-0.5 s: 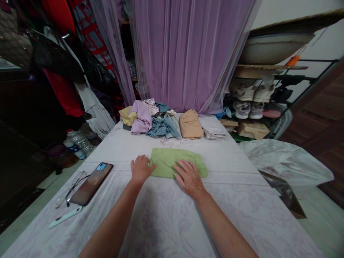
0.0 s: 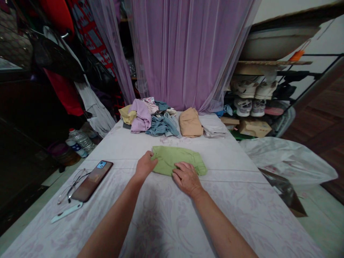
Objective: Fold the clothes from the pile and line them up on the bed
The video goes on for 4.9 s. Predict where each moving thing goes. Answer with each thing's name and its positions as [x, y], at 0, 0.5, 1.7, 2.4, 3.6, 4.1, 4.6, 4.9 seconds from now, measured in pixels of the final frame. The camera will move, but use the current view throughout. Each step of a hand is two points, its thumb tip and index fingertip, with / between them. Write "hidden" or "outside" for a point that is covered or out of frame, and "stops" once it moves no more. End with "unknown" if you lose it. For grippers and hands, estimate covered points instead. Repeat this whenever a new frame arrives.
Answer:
light green shorts: [177, 159] [185, 158] [191, 159] [187, 162] [187, 160] [187, 160] [191, 158] [193, 155]
left hand: [155, 160]/[153, 156] [183, 157]/[182, 144] [191, 170]/[188, 159] [185, 149]/[183, 148] [186, 178]/[186, 163] [179, 180]/[183, 172] [180, 168]/[186, 166] [188, 165]/[189, 155]
right hand: [174, 173]/[172, 172] [195, 153]/[187, 156] [201, 160]/[196, 149] [192, 164]/[190, 156] [192, 163]/[190, 156] [192, 167]/[188, 161] [186, 178]/[186, 163] [199, 166]/[194, 159]

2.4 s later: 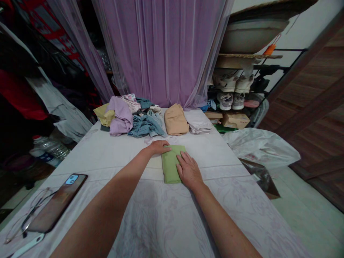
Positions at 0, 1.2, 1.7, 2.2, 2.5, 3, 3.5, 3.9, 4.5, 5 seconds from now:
light green shorts: [173, 163] [173, 162] [173, 163] [176, 159] [178, 156] [181, 160] [182, 163] [180, 158] [206, 100] [201, 119]
left hand: [170, 149]/[169, 148] [173, 182]/[173, 165] [165, 185]/[170, 175] [166, 172]/[172, 168] [173, 168]/[174, 157] [168, 157]/[170, 151] [174, 158]/[172, 153] [166, 150]/[165, 150] [153, 151]/[154, 149] [153, 151]/[154, 150]
right hand: [178, 165]/[176, 156] [178, 164]/[177, 156] [178, 169]/[174, 163] [172, 181]/[172, 166] [185, 167]/[180, 160] [189, 156]/[187, 154] [192, 156]/[189, 155] [187, 160]/[187, 152] [204, 107]/[209, 103] [198, 123]/[202, 120]

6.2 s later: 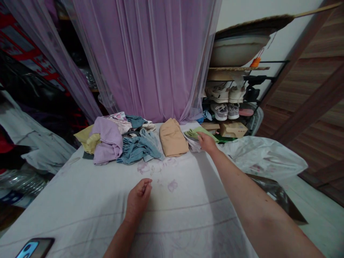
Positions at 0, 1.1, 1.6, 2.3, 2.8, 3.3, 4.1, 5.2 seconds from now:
blue denim shorts: [141, 148] [141, 148] [141, 148] [141, 148] [140, 148] [148, 182] [148, 186] [155, 172]
left hand: [149, 185]/[151, 183] [151, 185]/[152, 185] [149, 185]/[152, 183] [144, 180]/[145, 175] [137, 167]/[139, 161] [143, 201]/[140, 217] [143, 179]/[142, 173] [111, 168]/[121, 153]
right hand: [197, 138]/[194, 134] [190, 138]/[192, 134] [187, 144]/[187, 139] [182, 187]/[177, 183] [181, 185]/[177, 181] [182, 186]/[178, 182] [167, 180]/[167, 161] [189, 149]/[184, 143]

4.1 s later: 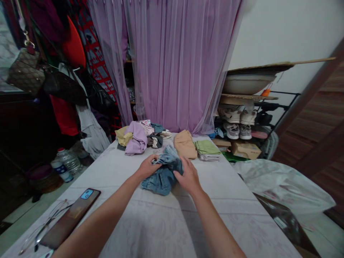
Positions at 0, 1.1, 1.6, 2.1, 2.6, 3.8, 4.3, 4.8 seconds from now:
blue denim shorts: [163, 173] [171, 161] [171, 169] [174, 153] [165, 186] [170, 186] stops
left hand: [161, 165]/[161, 162] [149, 149]/[155, 141] [149, 146]/[149, 143] [151, 143]/[152, 141] [136, 174]/[135, 178] [159, 211]/[165, 201] [161, 211]/[163, 209] [158, 223]/[164, 211]
right hand: [177, 171]/[179, 158] [196, 149]/[194, 145] [188, 159]/[185, 155] [194, 165]/[192, 158] [174, 199]/[172, 203] [211, 190]/[213, 185] [218, 190]/[220, 188] [217, 195]/[219, 191]

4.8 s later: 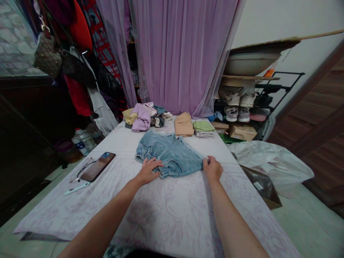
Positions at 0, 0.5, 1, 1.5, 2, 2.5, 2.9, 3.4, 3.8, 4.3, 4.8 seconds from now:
blue denim shorts: [169, 154] [169, 155] [168, 155] [168, 155] [165, 157] [165, 162] [163, 157] [165, 158] [164, 161] stops
left hand: [158, 174]/[163, 167] [157, 172]/[162, 170] [140, 159]/[142, 151] [136, 157]/[142, 157] [140, 138]/[140, 137] unknown
right hand: [205, 159]/[207, 157] [207, 161]/[208, 158] [160, 173]/[162, 166] [164, 171]/[160, 171] [174, 146]/[173, 149] [170, 139]/[173, 136] [167, 133]/[170, 135] [169, 135]/[171, 136] [171, 133]/[172, 133] [163, 141]/[165, 137] [187, 141]/[185, 141]

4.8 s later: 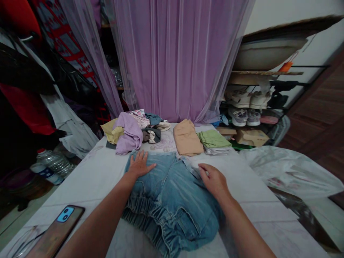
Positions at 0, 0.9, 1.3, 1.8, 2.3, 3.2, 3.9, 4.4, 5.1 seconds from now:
left hand: [155, 164]/[147, 153] [181, 157]/[181, 155] [177, 154]/[179, 154] [183, 159]/[181, 156] [192, 177]/[189, 166] [196, 175]/[190, 166] [180, 194]/[181, 184] [160, 206]/[166, 198] [152, 217]/[161, 203]
right hand: [199, 169]/[195, 166] [224, 187]/[224, 192] [219, 193]/[216, 181] [227, 194]/[222, 187] [229, 196]/[224, 196] [227, 196]/[222, 197] [224, 198]/[219, 193] [186, 230]/[182, 214] [167, 244]/[168, 230]

